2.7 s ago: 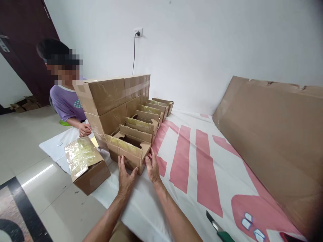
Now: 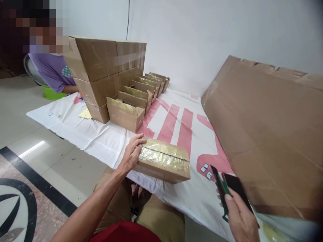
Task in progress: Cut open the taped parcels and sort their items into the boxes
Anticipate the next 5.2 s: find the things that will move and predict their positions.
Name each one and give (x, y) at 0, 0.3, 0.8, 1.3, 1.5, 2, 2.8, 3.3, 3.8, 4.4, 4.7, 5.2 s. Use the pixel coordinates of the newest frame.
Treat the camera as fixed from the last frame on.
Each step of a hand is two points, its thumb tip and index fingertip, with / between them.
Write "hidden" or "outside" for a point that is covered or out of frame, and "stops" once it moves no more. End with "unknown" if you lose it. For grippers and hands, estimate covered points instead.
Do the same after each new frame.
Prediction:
green utility knife: (222, 192) (187, 166) (158, 153) (180, 159) (213, 167) (195, 182) (203, 191) stops
red food packet: hidden hidden hidden hidden hidden hidden (149, 158) (149, 158) (156, 153) (148, 157) (164, 160) (184, 151)
left hand: (140, 145)/(146, 142) (140, 147)/(147, 142) (140, 152)/(147, 142) (139, 152)/(146, 142) (140, 152)/(146, 142) (139, 155)/(139, 149) (132, 162)/(132, 164) (132, 165)/(133, 166) (133, 163)/(135, 162) (133, 155)/(137, 137) (147, 161)/(145, 136) (164, 154)/(151, 121)
right hand: (223, 192)/(217, 186) (187, 169)/(182, 161) (161, 156)/(162, 153) (189, 161)/(189, 164) (215, 168)/(218, 173) (194, 183)/(193, 178) (160, 163)/(152, 161) (156, 157)/(149, 146) (164, 148)/(159, 152) (174, 172)/(157, 161) (201, 160)/(193, 138) (214, 148)/(204, 135)

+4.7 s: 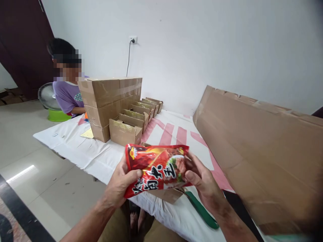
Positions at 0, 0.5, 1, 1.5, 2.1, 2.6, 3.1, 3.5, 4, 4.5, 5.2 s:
cardboard parcel with shiny yellow tape: (167, 193) (167, 193) (167, 193) (167, 193) (167, 193) (167, 193) (163, 170) (155, 170) (114, 150) (115, 149) (119, 143)
red food packet: (157, 169) (169, 158) (116, 142) (118, 143) (120, 142) (121, 143) (121, 143) (121, 143) (121, 143) (121, 143) hidden
left hand: (142, 168)/(141, 150) (154, 159)/(146, 137) (99, 142)/(90, 126) (111, 142)/(107, 131) (119, 148)/(120, 140) (128, 175)/(129, 160) (138, 166)/(134, 154) (130, 168)/(131, 163) (99, 157)/(91, 152) (118, 165)/(104, 157) (123, 158)/(109, 149)
right hand: (184, 167)/(180, 151) (188, 155)/(185, 147) (126, 142)/(127, 136) (125, 147)/(127, 144) (125, 141)/(129, 140) (195, 172)/(194, 173) (184, 181)/(182, 174) (176, 180)/(173, 171) (134, 154)/(132, 152) (131, 164)/(131, 157) (135, 156)/(133, 152)

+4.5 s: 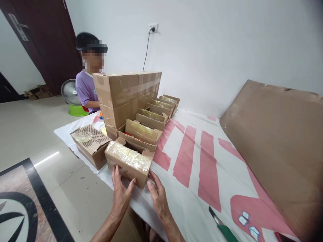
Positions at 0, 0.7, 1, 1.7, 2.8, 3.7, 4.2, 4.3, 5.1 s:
cardboard parcel with shiny yellow tape: (130, 160) (133, 152) (133, 151) (140, 141) (134, 144) stops
cardboard parcel with torn corrugated top: (91, 145) (91, 145) (91, 145) (91, 145) (91, 145) (150, 191) (172, 201) (171, 201) (173, 193)
left hand: (132, 177)/(117, 165) (137, 168)/(122, 156) (139, 166)/(123, 155) (143, 154)/(130, 144) (74, 132)/(64, 128) (124, 192)/(115, 175) (142, 195)/(136, 179) (142, 194)/(138, 178) (150, 185)/(145, 172)
right hand: (149, 180)/(147, 169) (153, 169)/(150, 162) (153, 165)/(150, 159) (151, 168)/(151, 161) (118, 171)/(116, 161) (180, 217)/(178, 199) (202, 237)/(200, 218) (202, 238)/(200, 218) (196, 229)/(197, 214)

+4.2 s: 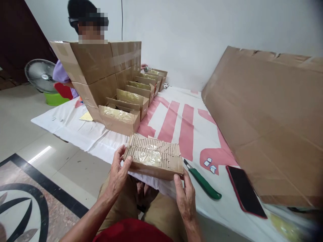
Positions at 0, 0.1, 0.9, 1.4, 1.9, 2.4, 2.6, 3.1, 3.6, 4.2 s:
cardboard parcel with torn corrugated top: (154, 157) (153, 157) (156, 152) (152, 152) (147, 150) (148, 152) (145, 148) (144, 148) (143, 149) (141, 149)
small white sticker label: (94, 133) (94, 133) (94, 133) (94, 133) (94, 133) (94, 133) (94, 133) (166, 159) (168, 163) (187, 176)
left hand: (128, 156)/(124, 146) (128, 155)/(125, 146) (135, 148)/(131, 141) (125, 151)/(127, 147) (127, 156)/(127, 150) (128, 156)/(127, 150) (128, 156)/(127, 151) (127, 156)/(126, 152) stops
right hand: (175, 174)/(176, 165) (175, 174)/(176, 165) (172, 171)/(175, 163) (175, 180)/(178, 168) (168, 184)/(170, 170) (172, 179)/(172, 168) (180, 173)/(176, 168) (177, 167)/(172, 165) (177, 166)/(172, 165) (196, 178)/(192, 178)

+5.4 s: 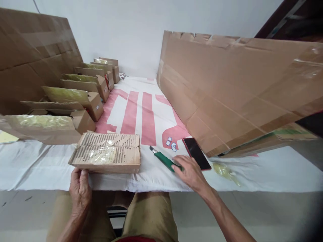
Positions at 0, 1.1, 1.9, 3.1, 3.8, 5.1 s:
green utility knife: (166, 160) (148, 146) (131, 144) (114, 146) (131, 144) (158, 160)
cardboard parcel with torn corrugated top: (107, 152) (114, 152) (114, 152) (116, 157) (117, 155) (111, 155)
left hand: (85, 169)/(85, 165) (85, 157)/(84, 142) (85, 156)/(90, 144) (87, 158)/(91, 143) (88, 156)/(92, 143) (103, 174)/(108, 164)
right hand: (175, 162)/(171, 157) (144, 149)/(145, 146) (140, 144)/(143, 149) (125, 145)/(123, 147) (140, 145)/(143, 150) (163, 161)/(163, 155)

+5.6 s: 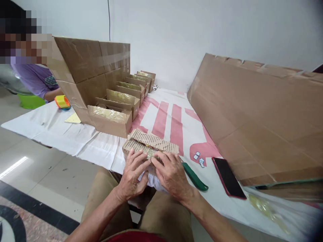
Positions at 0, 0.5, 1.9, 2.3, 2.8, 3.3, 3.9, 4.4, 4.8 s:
yellow cream puff snack box: hidden hidden (150, 147) (151, 147) (152, 144) (187, 127) (196, 130) (191, 127) (195, 124)
left hand: (143, 171)/(153, 161) (141, 168)/(149, 160) (126, 163)/(131, 161) (125, 162)/(130, 160) (127, 163)/(131, 158) (128, 163)/(125, 148) (121, 137)/(111, 129) (107, 135)/(103, 130) (92, 134)/(89, 132)
right hand: (157, 165)/(150, 159) (161, 161)/(158, 152) (162, 151)/(158, 144) (160, 150)/(159, 140) (159, 149)/(158, 142) (203, 131)/(206, 128) (209, 134)/(214, 130) (206, 132)/(210, 128) (211, 131)/(213, 125)

